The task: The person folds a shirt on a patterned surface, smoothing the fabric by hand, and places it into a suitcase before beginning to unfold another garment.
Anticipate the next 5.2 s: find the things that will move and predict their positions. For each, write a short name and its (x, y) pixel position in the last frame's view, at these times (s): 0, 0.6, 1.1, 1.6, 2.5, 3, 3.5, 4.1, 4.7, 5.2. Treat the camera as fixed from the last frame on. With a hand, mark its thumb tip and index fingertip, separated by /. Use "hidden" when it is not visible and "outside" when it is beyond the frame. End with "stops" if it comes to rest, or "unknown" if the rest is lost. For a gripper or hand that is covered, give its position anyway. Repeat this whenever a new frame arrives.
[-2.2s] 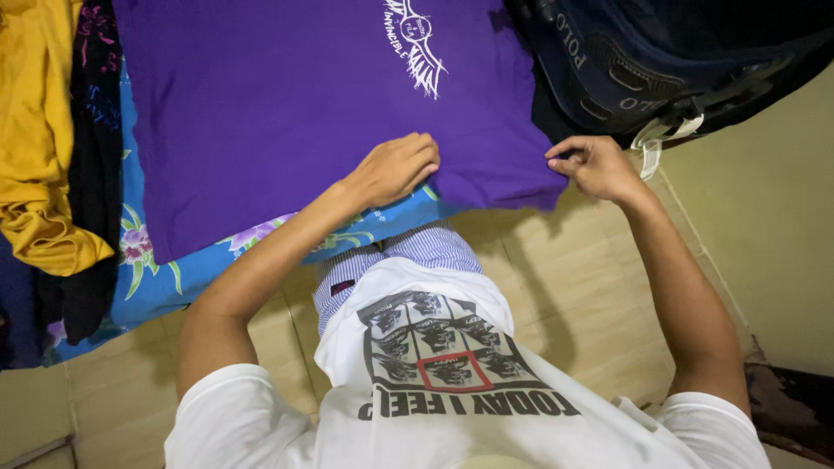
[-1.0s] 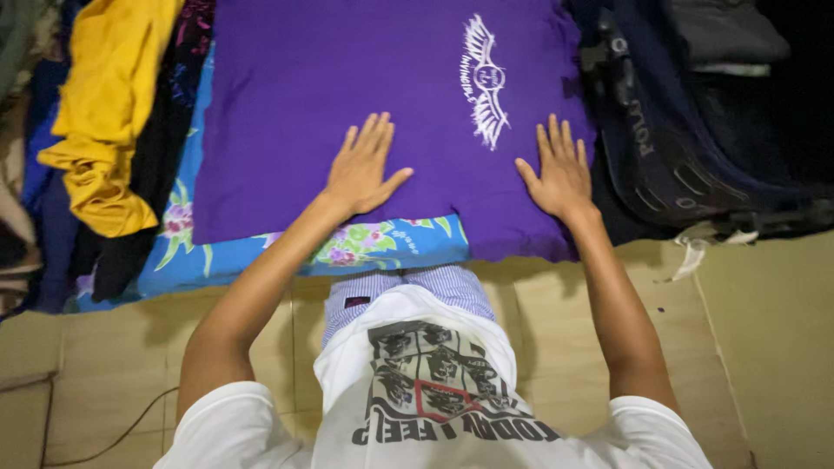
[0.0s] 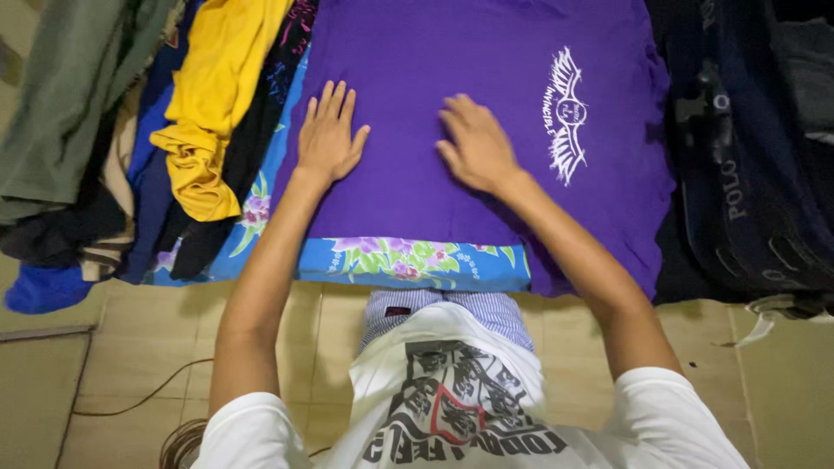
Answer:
left hand: (366, 127)/(350, 90) (367, 131)/(342, 90) (359, 134)/(334, 91) (519, 107)/(510, 63) (419, 46)/(402, 6) (369, 23)/outside (358, 23)/outside (402, 23)/outside (458, 42)/(446, 3) (397, 41)/(376, 3)
right hand: (440, 145)/(445, 113) (466, 116)/(477, 81) (580, 109)/(613, 78) (605, 113)/(647, 92) (610, 127)/(644, 103) (421, 52)/(431, 17) (457, 38)/(477, 3) (562, 56)/(594, 29) (570, 68)/(606, 40) (585, 79)/(618, 52)

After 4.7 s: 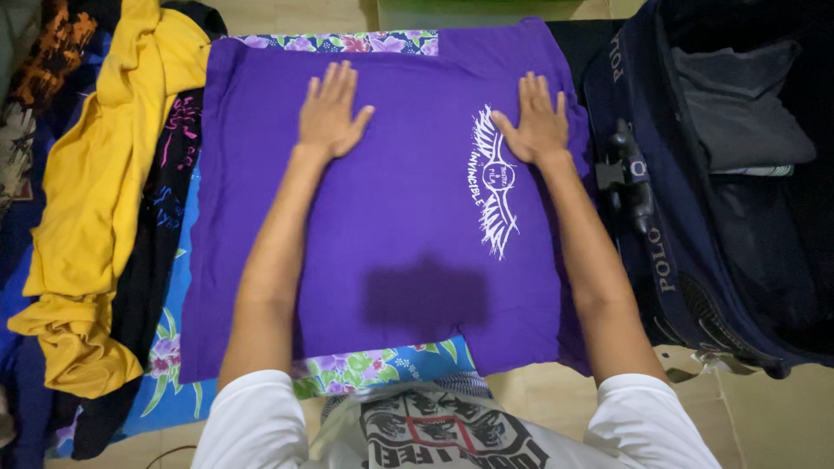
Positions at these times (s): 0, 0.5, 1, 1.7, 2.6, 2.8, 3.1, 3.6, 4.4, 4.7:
left hand: (370, 107)/(350, 67) (304, 119)/(272, 83) (355, 200)/(331, 157) (406, 288)/(378, 241) (242, 339)/(188, 303) (239, 337)/(188, 302) (269, 280)/(229, 245) (374, 149)/(362, 112) (442, 26)/(430, 7) (444, 18)/(428, 17)
right hand: (493, 113)/(524, 75) (512, 118)/(539, 86) (466, 190)/(484, 151) (412, 278)/(417, 235) (516, 291)/(560, 249) (521, 298)/(566, 256) (495, 274)/(529, 231) (473, 188)/(497, 150) (444, 81)/(472, 46) (441, 80)/(473, 44)

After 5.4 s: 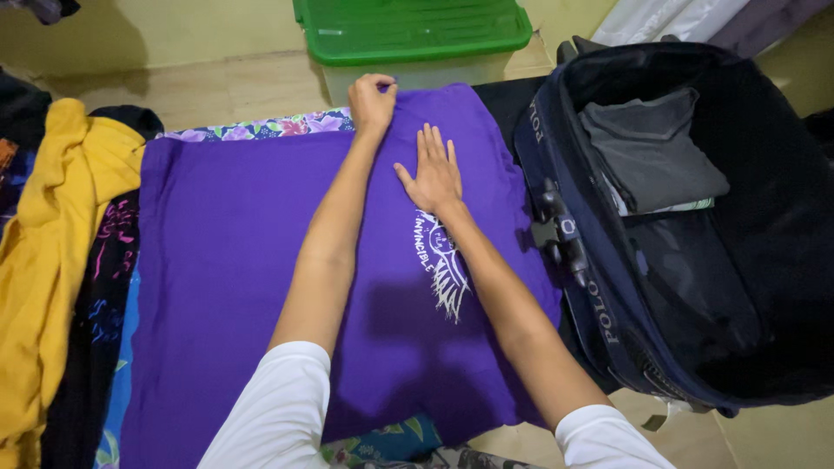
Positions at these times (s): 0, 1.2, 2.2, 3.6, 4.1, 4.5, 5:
purple t-shirt with white wing logo: (343, 263) (339, 273) (344, 275) (345, 293) stops
left hand: (391, 86)/(390, 80) (411, 157)/(408, 151) (416, 164)/(417, 157) (412, 189)/(395, 147) stops
right hand: (397, 165)/(424, 130) (421, 120)/(414, 106) (485, 162)/(489, 150) (466, 169)/(491, 139) (423, 179)/(434, 142) (459, 166)/(494, 139) (442, 188)/(466, 151)

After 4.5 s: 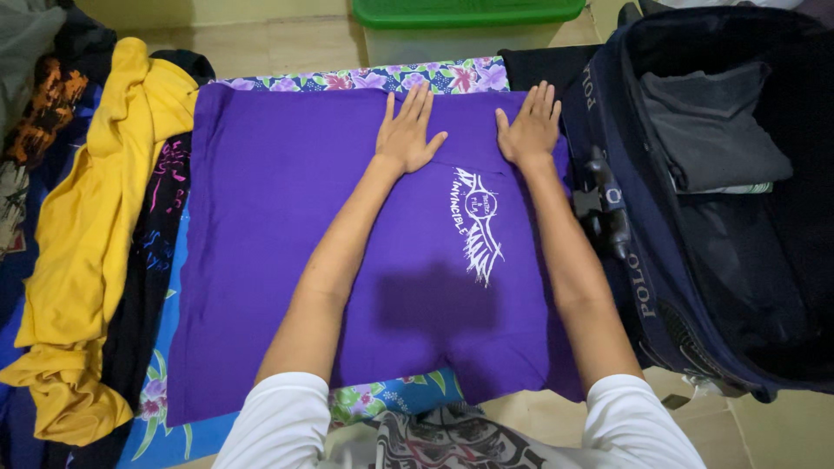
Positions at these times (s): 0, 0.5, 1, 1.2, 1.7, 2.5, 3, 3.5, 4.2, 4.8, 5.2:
purple t-shirt with white wing logo: (379, 227) (379, 227) (379, 227) (379, 227) (379, 227) (379, 227) (379, 227) (379, 227) (379, 227) (372, 247) (380, 250)
left hand: (443, 134)/(428, 90) (443, 136)/(427, 92) (448, 132)/(429, 86) (468, 131)/(451, 86) (478, 148)/(466, 105) (371, 148)/(347, 107) (269, 188)/(246, 152) (283, 252)/(274, 220) (373, 326)/(371, 303) (452, 378)/(448, 360) (480, 416)/(477, 399)
right hand: (495, 113)/(533, 86) (477, 132)/(503, 96) (502, 125)/(531, 95) (506, 123)/(526, 94) (507, 126)/(528, 95) (508, 133)/(535, 101) (503, 136)/(523, 105) (465, 241)/(463, 224) (546, 332)/(542, 312) (579, 385)/(570, 371) (580, 419)/(569, 394)

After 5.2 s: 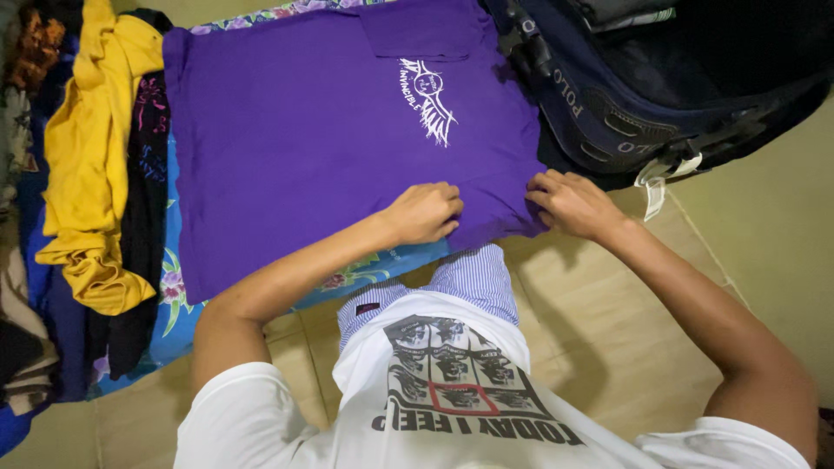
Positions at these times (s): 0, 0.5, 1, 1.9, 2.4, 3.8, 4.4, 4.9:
purple t-shirt with white wing logo: (349, 122) (335, 128) (335, 119) (327, 112) (335, 109) (338, 121) (347, 124) (347, 124)
left hand: (455, 228)/(451, 215) (445, 248)/(448, 220) (443, 220)/(440, 213) (408, 168)/(404, 160) (437, 184)/(433, 173) (409, 136)/(404, 140) (432, 187)/(420, 176) (443, 178)/(432, 145)
right hand: (542, 218)/(529, 199) (535, 220)/(524, 199) (546, 204)/(543, 194) (500, 124)/(502, 106) (502, 142)/(494, 134) (460, 98)/(455, 88) (494, 155)/(493, 124) (492, 157)/(495, 121)

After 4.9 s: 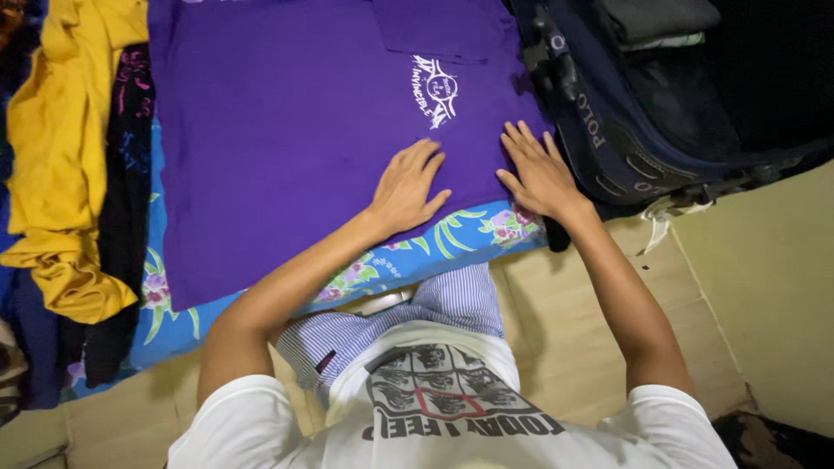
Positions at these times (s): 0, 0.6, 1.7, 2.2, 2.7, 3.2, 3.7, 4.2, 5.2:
left hand: (446, 192)/(438, 154) (445, 187)/(422, 138) (446, 186)/(423, 137) (494, 179)/(481, 135) (455, 199)/(433, 155) (320, 219)/(283, 185) (312, 202)/(272, 171) (431, 145)/(412, 107) (267, 195)/(247, 167)
right hand: (500, 173)/(506, 134) (443, 161)/(440, 118) (495, 175)/(501, 132) (509, 176)/(506, 140) (505, 178)/(507, 141) (499, 180)/(502, 142) (465, 159)/(469, 123) (435, 149)/(437, 114) (451, 154)/(450, 132)

